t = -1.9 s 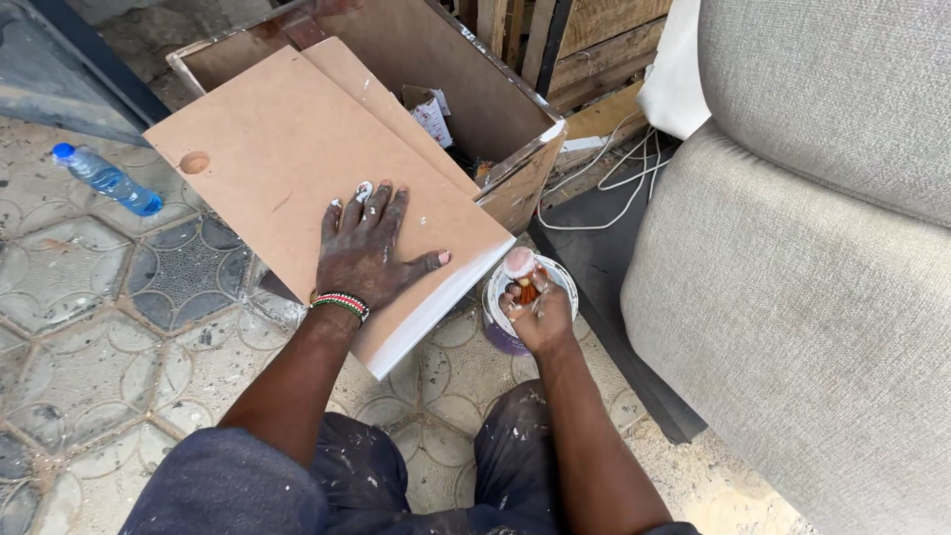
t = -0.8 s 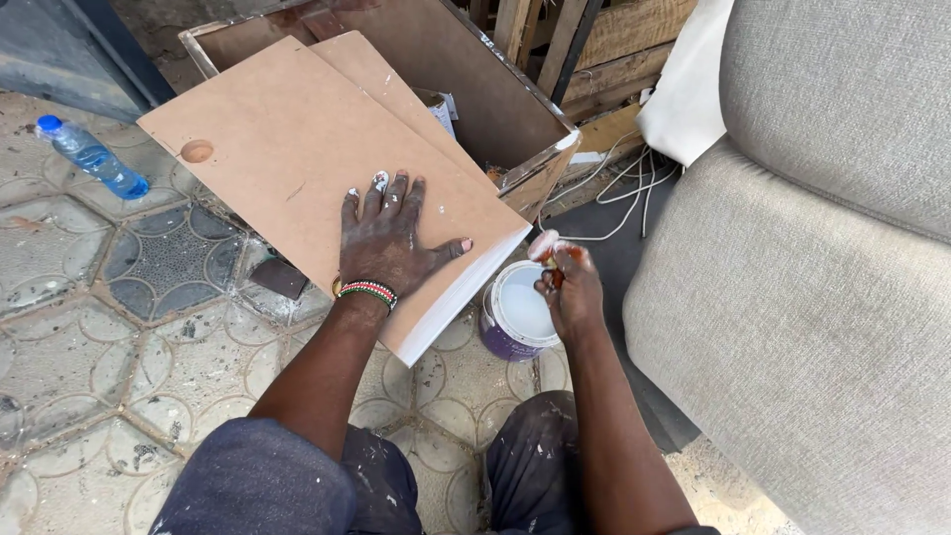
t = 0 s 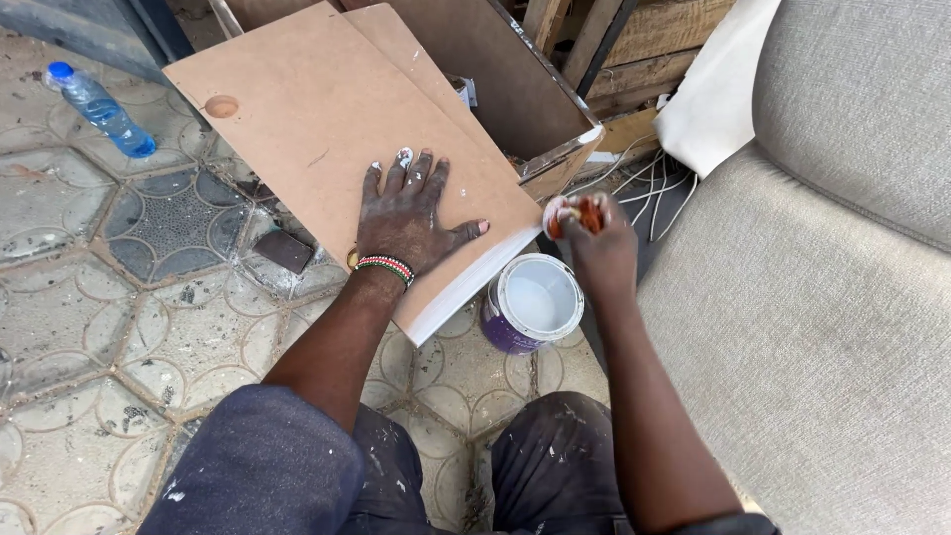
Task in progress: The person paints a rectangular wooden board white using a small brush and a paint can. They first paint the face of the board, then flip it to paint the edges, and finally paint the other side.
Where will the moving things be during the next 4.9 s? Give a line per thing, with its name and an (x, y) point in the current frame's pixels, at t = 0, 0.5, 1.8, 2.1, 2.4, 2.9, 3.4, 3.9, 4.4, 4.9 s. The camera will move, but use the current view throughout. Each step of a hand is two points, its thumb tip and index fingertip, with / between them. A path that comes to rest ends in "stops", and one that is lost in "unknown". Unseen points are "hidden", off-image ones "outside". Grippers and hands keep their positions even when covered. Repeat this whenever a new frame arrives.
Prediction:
small orange sponge paint dabber: (571, 217) (446, 330) (416, 373) (462, 367) (500, 336) (566, 290) (583, 277) (554, 300) (527, 311) (530, 314)
left hand: (493, 224)/(444, 163) (483, 222)/(442, 166) (483, 225)/(441, 163) (452, 206)/(443, 172) (437, 198)/(446, 182) (511, 373)/(521, 371) (510, 327)/(507, 337) (497, 310)/(494, 311) (484, 326)/(476, 324) (486, 340)/(475, 331)
right hand: (565, 219)/(574, 208) (445, 337)/(438, 313) (422, 378)/(403, 354) (470, 359)/(456, 358) (507, 324)/(501, 327) (566, 295)/(569, 293) (582, 282)/(587, 276) (554, 295)/(556, 292) (525, 313)/(531, 303) (526, 318)/(533, 306)

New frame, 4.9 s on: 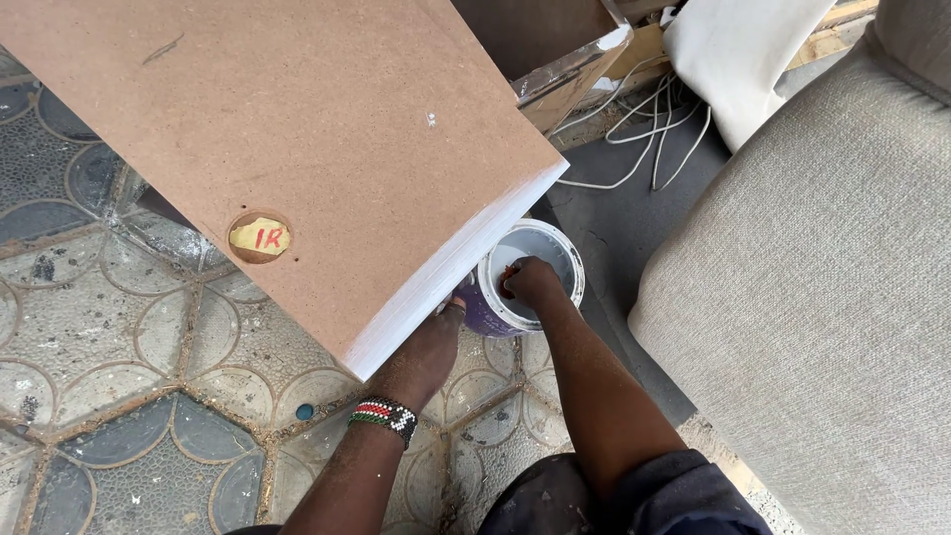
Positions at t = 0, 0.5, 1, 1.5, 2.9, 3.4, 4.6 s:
small orange sponge paint dabber: (510, 278) (517, 283) (519, 293) (522, 288) (526, 321) (517, 322) (522, 310)
left hand: (461, 325)/(445, 309) (473, 302)/(455, 309) (477, 303)/(459, 304) (475, 301)/(456, 297) (474, 298)/(465, 317) (464, 290)/(457, 302) (471, 307)/(466, 312)
right hand: (505, 283)/(513, 268) (520, 267)/(517, 273) (514, 272)/(516, 275) (524, 273)/(524, 280) (511, 298)/(517, 308) (512, 301)/(518, 308) (522, 292)/(521, 298)

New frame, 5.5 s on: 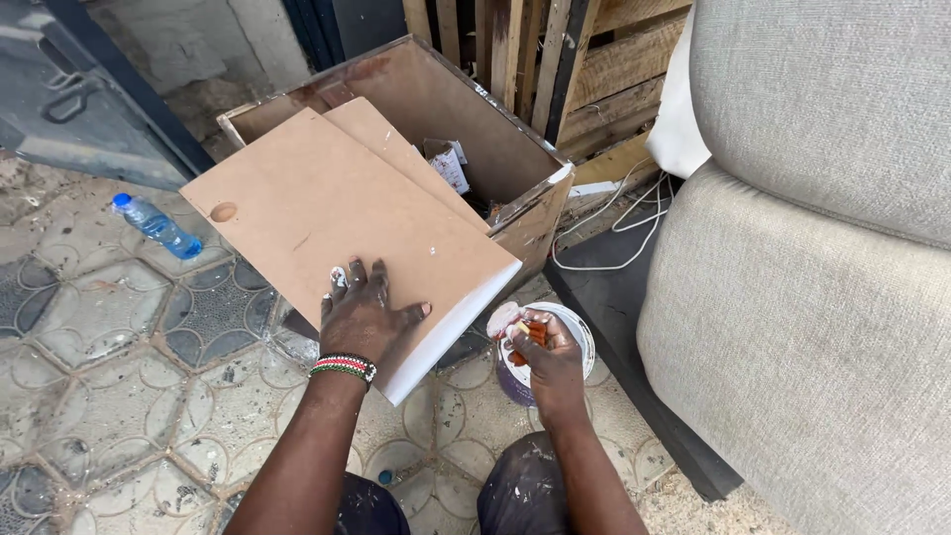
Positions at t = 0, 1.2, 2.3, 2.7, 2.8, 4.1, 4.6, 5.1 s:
small orange sponge paint dabber: (516, 327) (534, 277) (501, 265) (440, 390) (476, 361) (521, 296) (481, 328) (527, 278)
right hand: (512, 329)/(520, 316) (532, 277)/(536, 273) (491, 280)/(496, 267) (431, 395)/(431, 384) (474, 360)/(475, 350) (527, 295)/(526, 279) (490, 322)/(476, 310) (527, 281)/(525, 265)

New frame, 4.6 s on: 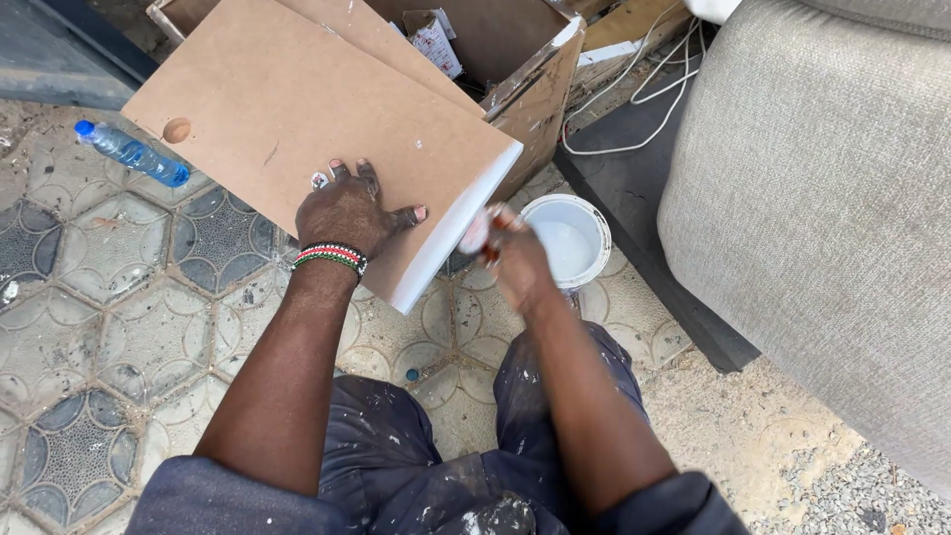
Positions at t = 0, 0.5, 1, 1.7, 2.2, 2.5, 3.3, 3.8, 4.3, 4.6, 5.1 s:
small orange sponge paint dabber: (483, 233) (529, 173) (435, 313) (499, 214) (434, 360) (410, 237) (414, 129) (496, 95) (605, 187) (618, 142) (591, 167)
rectangular wooden board with two hinge holes: (319, 146) (319, 146) (319, 146) (319, 146) (319, 146) (319, 146) (321, 151) (368, 230) (387, 170) (387, 176) (402, 184)
left hand: (421, 206)/(363, 162) (422, 208)/(364, 162) (418, 208)/(362, 162) (425, 198)/(362, 156) (416, 234)/(379, 179) (362, 196)/(375, 195) (245, 190)/(258, 212) (437, 253)/(425, 258) (466, 177)/(462, 182) (477, 184)/(466, 190) (501, 190)/(505, 200)
right hand: (492, 226)/(476, 214) (530, 176)/(526, 158) (448, 303)/(433, 303) (492, 208)/(489, 194) (434, 357)/(424, 346) (422, 226)/(412, 241) (423, 105)/(412, 123) (505, 69)/(479, 86) (624, 156)/(599, 172) (643, 118)/(616, 138) (595, 155)/(590, 155)

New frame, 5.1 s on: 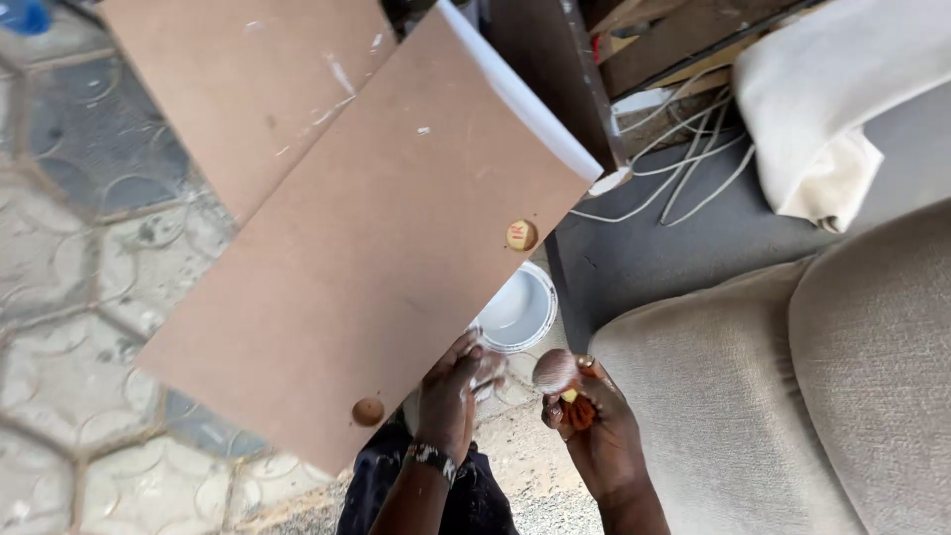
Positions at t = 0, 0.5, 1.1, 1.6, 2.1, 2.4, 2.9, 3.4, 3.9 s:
small orange sponge paint dabber: (563, 385) (513, 298) (508, 304) (504, 309) (501, 331) (489, 391) (451, 416) (448, 422) (457, 420)
left hand: (479, 353)/(477, 328) (481, 354)/(480, 336) (465, 351)/(476, 339) (458, 367)/(473, 356) (489, 384)/(500, 378) (494, 397)/(502, 387) (445, 410)/(467, 407) (448, 416)/(457, 409) (454, 413)/(459, 404)
right hand: (571, 379)/(567, 366) (499, 300)/(509, 310) (514, 298)/(507, 305) (502, 307)/(499, 309) (499, 345)/(502, 333) (498, 402)/(498, 394) (462, 427)/(462, 423) (468, 420)/(466, 429) (482, 409)/(474, 427)

